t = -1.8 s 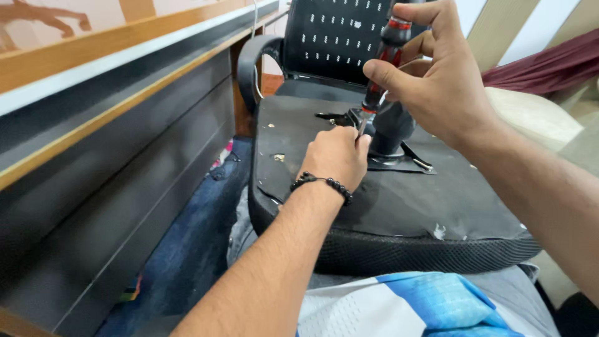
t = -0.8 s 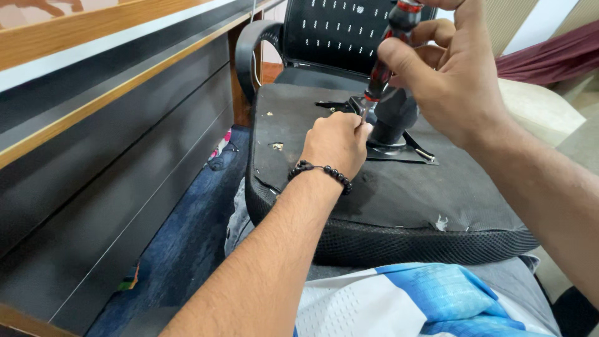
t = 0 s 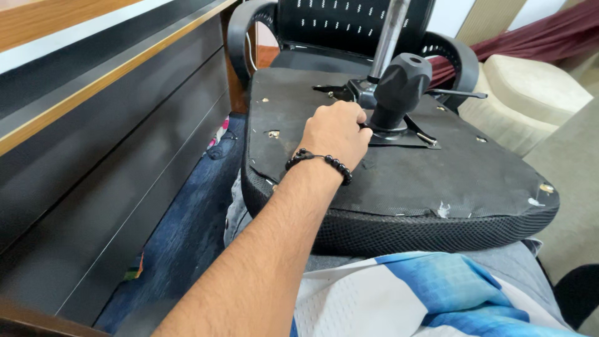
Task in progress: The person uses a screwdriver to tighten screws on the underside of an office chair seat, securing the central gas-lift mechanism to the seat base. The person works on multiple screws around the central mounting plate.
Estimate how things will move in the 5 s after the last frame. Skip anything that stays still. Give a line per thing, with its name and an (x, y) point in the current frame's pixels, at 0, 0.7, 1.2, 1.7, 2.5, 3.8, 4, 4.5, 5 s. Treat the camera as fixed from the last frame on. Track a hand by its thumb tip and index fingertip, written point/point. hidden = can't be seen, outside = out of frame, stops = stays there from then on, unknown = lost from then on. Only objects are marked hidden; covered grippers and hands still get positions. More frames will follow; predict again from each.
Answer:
red and black screwdriver: hidden hidden (392, 30) (414, 60) (375, 50) (387, 55) (380, 51) (375, 49) (376, 46)
left hand: (367, 132)/(364, 120) (365, 128)/(361, 122) (366, 135)/(358, 111) (350, 134)/(349, 117) (358, 122)/(356, 118) (366, 110)/(365, 110) (366, 105)/(365, 96) (367, 105)/(353, 110) (363, 109)/(351, 116)
right hand: (454, 30)/(451, 4) (454, 33)/(452, 14) (444, 34)/(442, 22) (442, 28)/(438, 21) (381, 32)/(378, 18) (385, 40)/(386, 33) (365, 48)/(376, 40) (369, 64)/(367, 66) (369, 66)/(367, 66)

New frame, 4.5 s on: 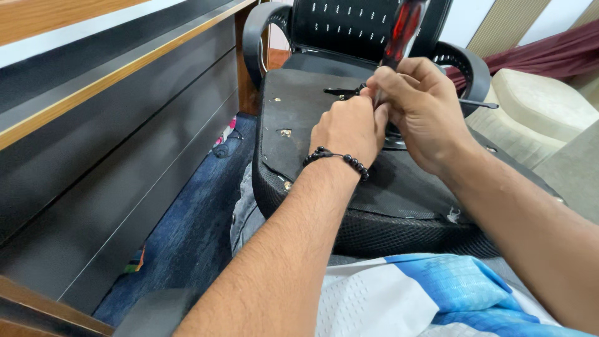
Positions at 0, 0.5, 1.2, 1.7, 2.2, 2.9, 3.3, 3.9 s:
red and black screwdriver: (394, 54) (395, 52) (410, 61) (398, 55) (402, 56) (399, 58) (397, 59) (402, 59)
left hand: (383, 109)/(367, 114) (378, 112)/(365, 119) (380, 119)/(373, 126) (379, 114)/(371, 123) (384, 111)/(372, 121) stops
right hand: (388, 68)/(385, 70) (388, 70)/(385, 70) (415, 40)/outside (434, 10)/(418, 9) (414, 20)/(425, 3) (404, 19)/(432, 25) (414, 22)/outside (399, 29)/outside

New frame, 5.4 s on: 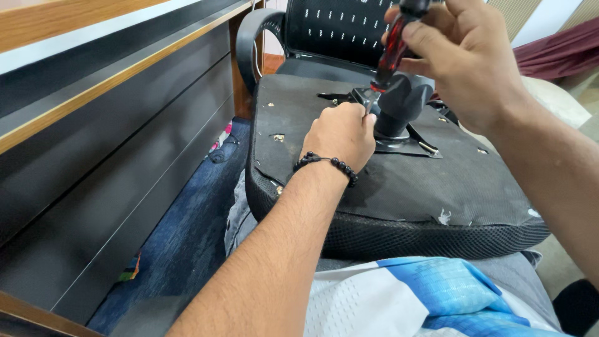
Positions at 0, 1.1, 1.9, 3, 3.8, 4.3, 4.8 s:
red and black screwdriver: (388, 63) (395, 66) (401, 66) (396, 60) (387, 58) (383, 60) (393, 62)
left hand: (371, 117)/(364, 127) (376, 118)/(369, 120) (374, 122)/(367, 123) (369, 76)/(366, 121) (378, 127)/(363, 122) (365, 120)/(359, 122) (376, 122)/(365, 124)
right hand: (407, 26)/(397, 7) (393, 30)/outside (404, 27)/outside (407, 21)/outside (388, 28)/outside (398, 23)/outside (393, 17)/outside

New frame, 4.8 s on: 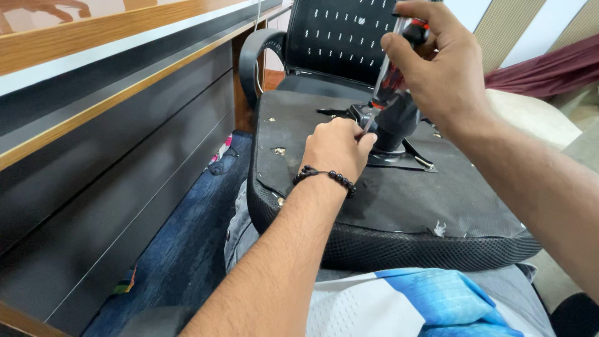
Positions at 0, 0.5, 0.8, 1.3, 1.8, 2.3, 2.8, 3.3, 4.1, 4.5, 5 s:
red and black screwdriver: (388, 82) (385, 80) (398, 91) (388, 80) (382, 83) (377, 82) (378, 82) (397, 87) (390, 83) (380, 85) (379, 86)
left hand: (373, 138)/(363, 139) (376, 139)/(360, 139) (385, 128)/(373, 127) (398, 107)/(375, 72) (391, 89)/(368, 81) (388, 96)/(372, 90) (388, 95)/(370, 87) (404, 108)/(373, 114) (391, 104)/(372, 99) (392, 105)/(364, 101) (395, 103)/(365, 97)
right hand: (388, 43)/(399, 18) (389, 41)/(393, 21) (402, 35)/(416, 39) (408, 25)/(396, 32) (376, 28)/(380, 39) (374, 56)/(373, 47) (388, 56)/(376, 59) (396, 51)/(389, 48) (395, 45)/(389, 50) (380, 61)/(389, 62) (377, 65)/(377, 67)

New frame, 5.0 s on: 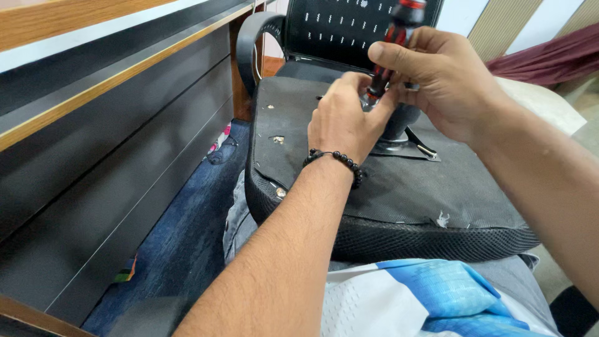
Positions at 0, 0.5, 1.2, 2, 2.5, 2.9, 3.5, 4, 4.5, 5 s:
red and black screwdriver: (383, 71) (385, 69) (393, 72) (392, 73) (392, 68) (403, 78) (402, 75) (394, 74) stops
left hand: (400, 89)/(368, 83) (392, 88)/(373, 87) (396, 97)/(369, 86) (395, 99)/(377, 89) (391, 91)/(380, 69) (402, 102)/(371, 71) (386, 120)/(375, 123) (386, 114)/(376, 121) stops
right hand: (382, 48)/(382, 51) (394, 47)/(390, 40) (388, 59)/(394, 47) (393, 71)/(391, 58) (415, 44)/outside (405, 46)/(423, 5) (404, 58)/(427, 5) (391, 57)/outside (392, 51)/outside (398, 45)/outside

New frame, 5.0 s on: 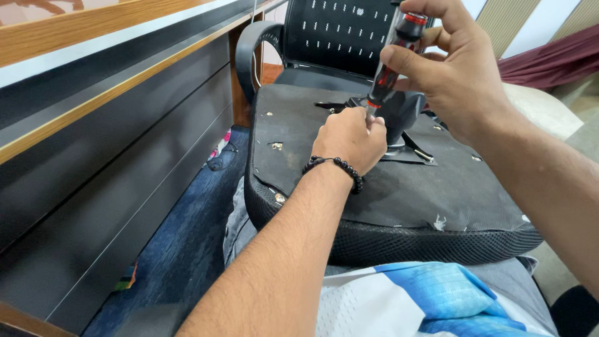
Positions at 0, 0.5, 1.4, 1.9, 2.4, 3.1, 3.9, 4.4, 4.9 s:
red and black screwdriver: (385, 81) (383, 81) (386, 82) (387, 80) (384, 77) (392, 81) (373, 77) (378, 78) (389, 77)
left hand: (378, 121)/(371, 129) (383, 117)/(372, 126) (386, 106)/(368, 125) (386, 108)/(371, 119) (382, 108)/(368, 119) (380, 123)/(367, 120) (367, 135)/(354, 136) (352, 141)/(354, 143) (352, 143)/(354, 145)
right hand: (391, 54)/(399, 9) (384, 49)/(403, 20) (409, 27)/(397, 13) (397, 35)/(403, 9) (393, 46)/(405, 10) (400, 53)/(422, 18) (374, 57)/(387, 1) (396, 50)/(403, 15) (390, 48)/(425, 14)

